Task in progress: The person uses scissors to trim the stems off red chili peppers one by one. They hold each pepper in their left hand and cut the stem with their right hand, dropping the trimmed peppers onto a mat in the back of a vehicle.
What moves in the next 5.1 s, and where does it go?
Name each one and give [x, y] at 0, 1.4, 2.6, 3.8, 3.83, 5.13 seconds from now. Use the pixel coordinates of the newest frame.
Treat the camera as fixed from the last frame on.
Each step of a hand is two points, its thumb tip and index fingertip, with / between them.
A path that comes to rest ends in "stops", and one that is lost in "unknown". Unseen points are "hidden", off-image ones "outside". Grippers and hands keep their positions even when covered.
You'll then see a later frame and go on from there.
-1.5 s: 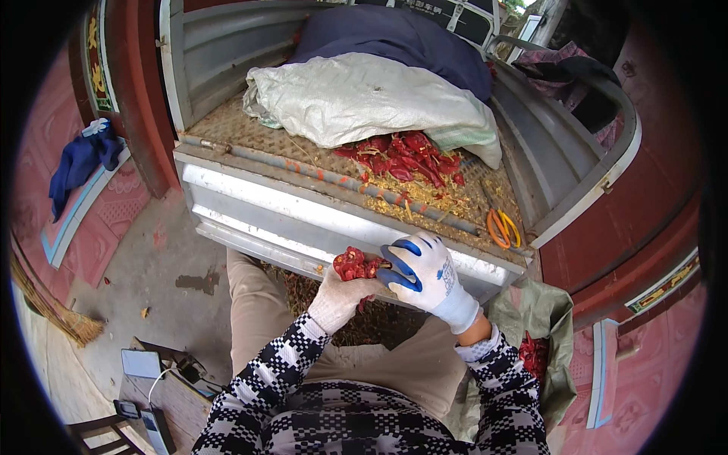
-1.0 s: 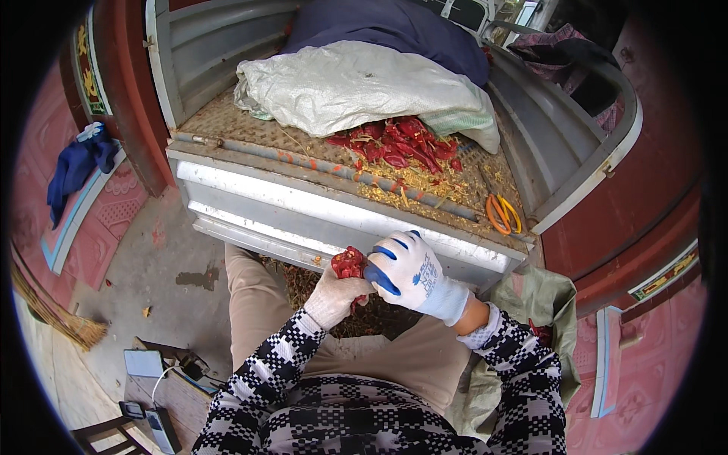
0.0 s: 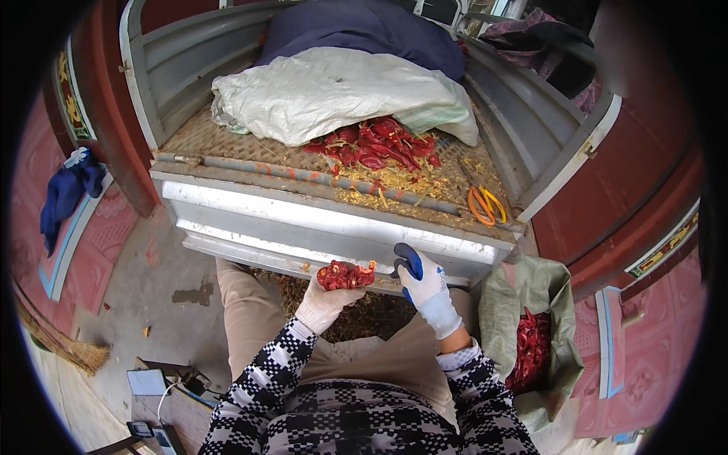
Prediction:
bunch of red chili peppers: hidden hidden [363, 266] [363, 276] [363, 276] [328, 262]
small dark cutting blade: [399, 267] hidden [371, 284] [375, 268] [375, 268] hidden
left hand: [364, 292]/[361, 276] [365, 295]/[369, 280] [361, 270]/[372, 265] [364, 285]/[367, 288] [364, 285]/[366, 288] [338, 277]/[343, 262]
right hand: [402, 264]/[400, 248] [450, 177]/[466, 163] [376, 287]/[381, 273] [372, 274]/[365, 266] [372, 274]/[365, 266] [392, 165]/[405, 157]

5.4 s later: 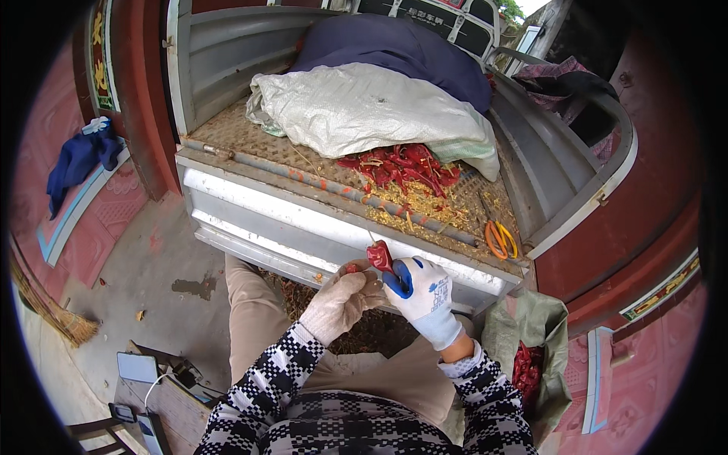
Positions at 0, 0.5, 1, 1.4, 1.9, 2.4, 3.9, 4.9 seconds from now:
bunch of red chili peppers: [351, 270] [360, 282] [366, 296] [367, 299] [376, 306] [361, 291] [363, 280] [357, 283]
small dark cutting blade: hidden hidden [373, 286] [380, 288] [388, 292] hidden hidden [404, 270]
left hand: [361, 277]/[370, 267] [368, 295]/[374, 280] [366, 311]/[375, 298] [365, 309]/[372, 302] [375, 313]/[379, 305] [371, 306]/[372, 292] [366, 287]/[377, 271] [370, 300]/[371, 287]
right hand: [387, 279]/[397, 274] [370, 287]/[374, 263] [378, 292]/[375, 282] [380, 285]/[370, 285] [393, 281]/[385, 283] [389, 202]/[406, 186] [382, 300]/[380, 263] [407, 268]/[408, 259]

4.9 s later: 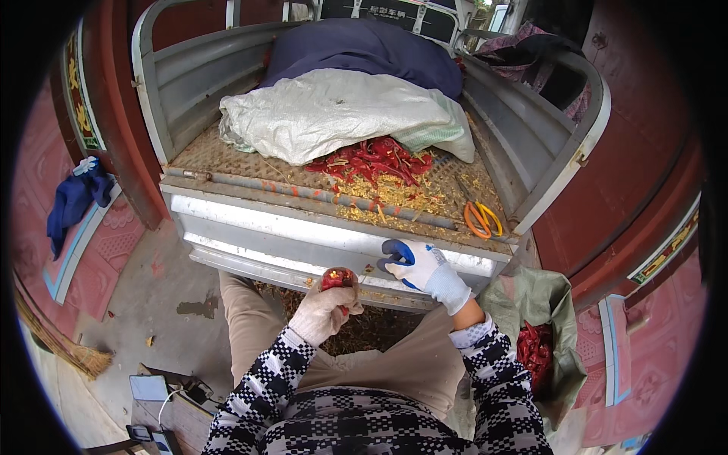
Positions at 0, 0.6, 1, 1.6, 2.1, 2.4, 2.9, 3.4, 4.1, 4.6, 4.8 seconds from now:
bunch of red chili peppers: [337, 281] [329, 283] [319, 277] [331, 282] [330, 287] [330, 278] [341, 277] [334, 279] [344, 287] [351, 286] [358, 287]
small dark cutting blade: [386, 263] hidden hidden hidden hidden hidden hidden hidden hidden [375, 280] [382, 280]
red chili pepper: hidden hidden [376, 280] [344, 281] hidden hidden hidden hidden hidden hidden hidden
red chili pepper: hidden hidden hidden hidden hidden [400, 213] [358, 275] hidden hidden hidden hidden
left hand: [351, 295]/[352, 284] [344, 294]/[345, 284] [343, 291]/[339, 276] [348, 300]/[344, 261] [343, 301]/[343, 283] [342, 287]/[350, 269] [350, 286]/[351, 267] [351, 293]/[348, 267] [361, 303]/[365, 274] [366, 301]/[368, 288] [367, 300]/[368, 291]
right hand: [388, 260]/[390, 252] [424, 174]/[428, 174] [400, 269]/[393, 255] [407, 224]/[404, 209] [413, 178]/[424, 171] [404, 227]/[414, 226] [361, 298]/[370, 292] [372, 288]/[380, 276] [367, 298]/[368, 284] [375, 285]/[374, 277] [382, 280]/[376, 275]

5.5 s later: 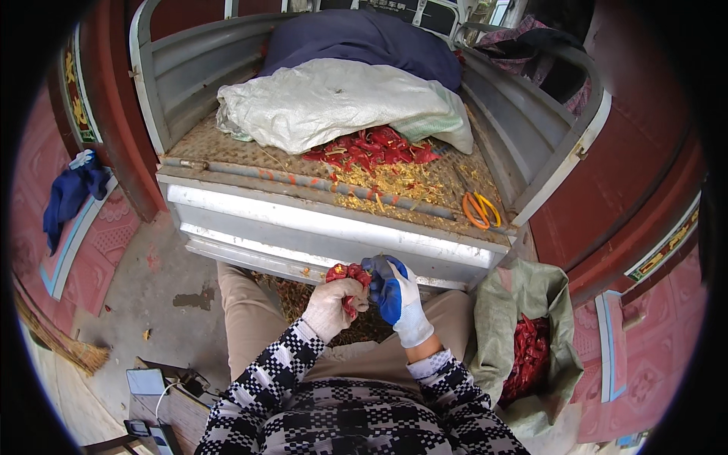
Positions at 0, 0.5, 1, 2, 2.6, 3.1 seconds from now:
bunch of red chili peppers: [348, 276] [350, 277] [337, 277] [330, 274] [343, 266] [340, 262]
small dark cutting blade: [381, 267] [375, 268] [385, 258] hidden [397, 237] [377, 262]
red chili pepper: hidden hidden hidden hidden [386, 258] [350, 273]
left hand: [358, 290]/[359, 286] [358, 294]/[352, 293] [347, 289]/[345, 289] [342, 294]/[351, 271] [361, 281]/[363, 256] [342, 269]/[354, 267]
right hand: [377, 266]/[364, 268] [376, 263]/[369, 264] [385, 251]/[382, 258] [437, 155]/[440, 146] [400, 227]/[387, 222] [374, 260]/[361, 235]

